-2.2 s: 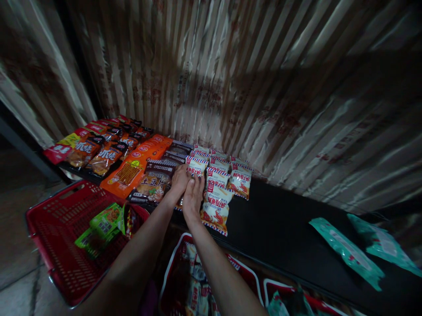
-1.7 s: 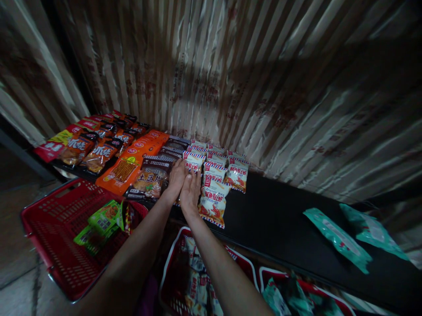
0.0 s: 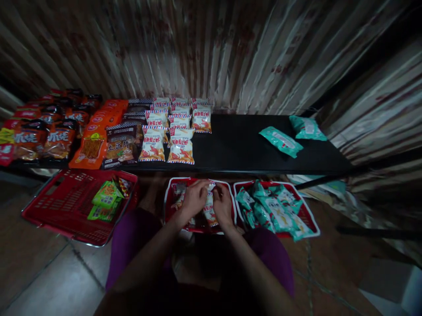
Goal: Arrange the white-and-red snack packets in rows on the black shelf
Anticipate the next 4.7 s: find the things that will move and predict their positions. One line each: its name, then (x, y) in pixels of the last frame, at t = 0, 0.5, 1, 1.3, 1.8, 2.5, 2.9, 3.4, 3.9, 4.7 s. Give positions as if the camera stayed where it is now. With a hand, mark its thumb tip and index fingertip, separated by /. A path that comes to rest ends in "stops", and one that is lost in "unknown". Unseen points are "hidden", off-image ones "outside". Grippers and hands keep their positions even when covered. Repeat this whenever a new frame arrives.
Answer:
white-and-red snack packet: (209, 202) (209, 196) (206, 197) (212, 195) (220, 207) (242, 204) (236, 203) (222, 203) (233, 227) (217, 216)
left hand: (204, 188)/(212, 186) (202, 216)/(207, 216) (201, 205)/(202, 206) (200, 191)/(209, 194) (216, 208)/(217, 200) (209, 198)/(206, 181) (215, 205)/(211, 192) (209, 208)/(208, 200) (226, 256)/(226, 245) (202, 192)/(205, 193)

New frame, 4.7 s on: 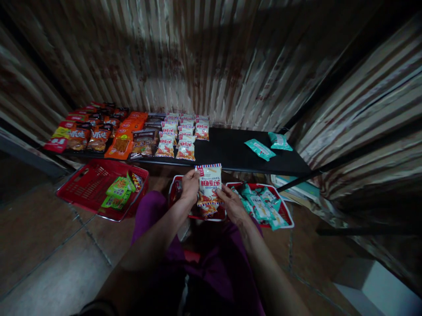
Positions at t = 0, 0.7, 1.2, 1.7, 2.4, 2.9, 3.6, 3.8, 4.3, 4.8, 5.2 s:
white-and-red snack packet: (209, 185) (214, 180) (216, 183) (211, 175) (209, 173) (211, 168) (208, 182) (209, 186) (211, 189) (207, 179) (205, 174)
left hand: (200, 171)/(202, 172) (214, 186)/(212, 182) (212, 191)/(212, 186) (206, 182)/(207, 182) (203, 179)/(203, 178) (207, 174)/(203, 166) (206, 186)/(207, 177) (208, 190)/(209, 182) (201, 171)/(203, 173) (196, 159)/(196, 165) (193, 154)/(195, 159)
right hand: (216, 190)/(214, 185) (220, 184)/(218, 182) (224, 171)/(227, 172) unknown

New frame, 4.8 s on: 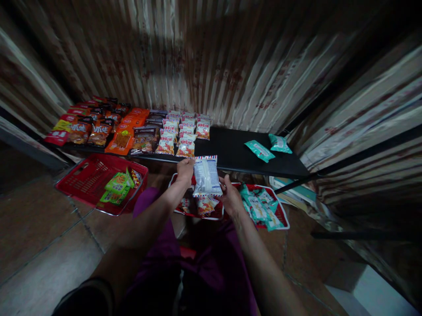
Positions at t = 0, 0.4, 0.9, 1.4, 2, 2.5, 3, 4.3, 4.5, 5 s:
white-and-red snack packet: (206, 176) (204, 172) (214, 166) (216, 170) (218, 172) (213, 167) (213, 172) (211, 172) (208, 169) (214, 161)
left hand: (197, 157)/(196, 163) (194, 152)/(195, 156) (206, 165)/(206, 169) (207, 178)/(208, 173) (205, 180)/(207, 181) (207, 179)/(208, 175) (221, 189)/(221, 177) (206, 167)/(200, 160) (205, 165)/(201, 160) (209, 159)/(207, 156)
right hand: (226, 174)/(217, 178) (216, 189)/(219, 189) (218, 185)/(223, 187) (237, 165)/(234, 166) (231, 161)/(232, 161) (213, 174)/(216, 164) (230, 173)/(217, 167) (219, 174)/(214, 168) (217, 172)/(216, 165) (218, 162)/(219, 158)

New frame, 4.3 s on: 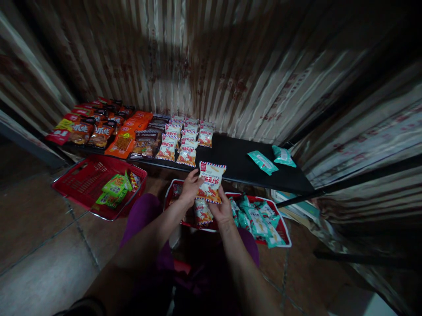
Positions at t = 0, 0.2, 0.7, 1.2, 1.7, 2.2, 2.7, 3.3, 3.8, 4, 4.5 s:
white-and-red snack packet: (210, 183) (208, 180) (214, 172) (216, 154) (214, 144) (210, 143) stops
left hand: (205, 177)/(200, 169) (204, 175)/(201, 170) (209, 169)/(207, 165) (213, 158)/(210, 151) (209, 147)/(205, 139) (207, 147)/(204, 140) (206, 148)/(202, 140) (207, 149)/(202, 140) (207, 150)/(202, 143) stops
right hand: (218, 186)/(214, 179) (217, 184)/(216, 176) (218, 173)/(219, 168) (220, 154)/(221, 151) (217, 144)/(218, 142) (214, 143)/(217, 140) (213, 142)/(215, 139) (211, 142)/(214, 139) (213, 145)/(216, 142) stops

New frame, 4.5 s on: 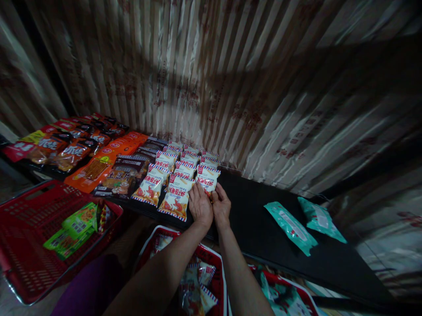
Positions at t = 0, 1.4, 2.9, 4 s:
left hand: (204, 193)/(197, 182) (206, 195)/(201, 184) (182, 224)/(180, 204) (174, 235)/(179, 217)
right hand: (213, 191)/(216, 183) (214, 183)/(217, 178) (210, 223)/(210, 211) (187, 235)/(186, 221)

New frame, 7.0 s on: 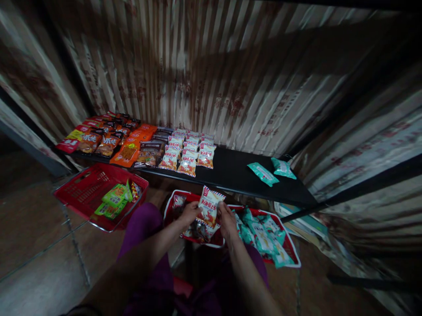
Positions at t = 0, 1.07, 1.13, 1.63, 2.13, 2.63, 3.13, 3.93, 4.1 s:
white-and-red snack packet: (210, 206) (210, 206) (210, 206) (208, 207) (201, 221) (207, 200) (208, 209) (215, 206) (216, 205)
left hand: (202, 211)/(204, 208) (205, 185)/(205, 190) stops
right hand: (219, 204)/(217, 203) (219, 193)/(219, 192) (219, 193)/(219, 192) (217, 196)/(218, 196) (210, 210)/(211, 213) (218, 188)/(220, 189) (218, 190)/(219, 193) (229, 190)/(230, 192) (230, 191)/(230, 193)

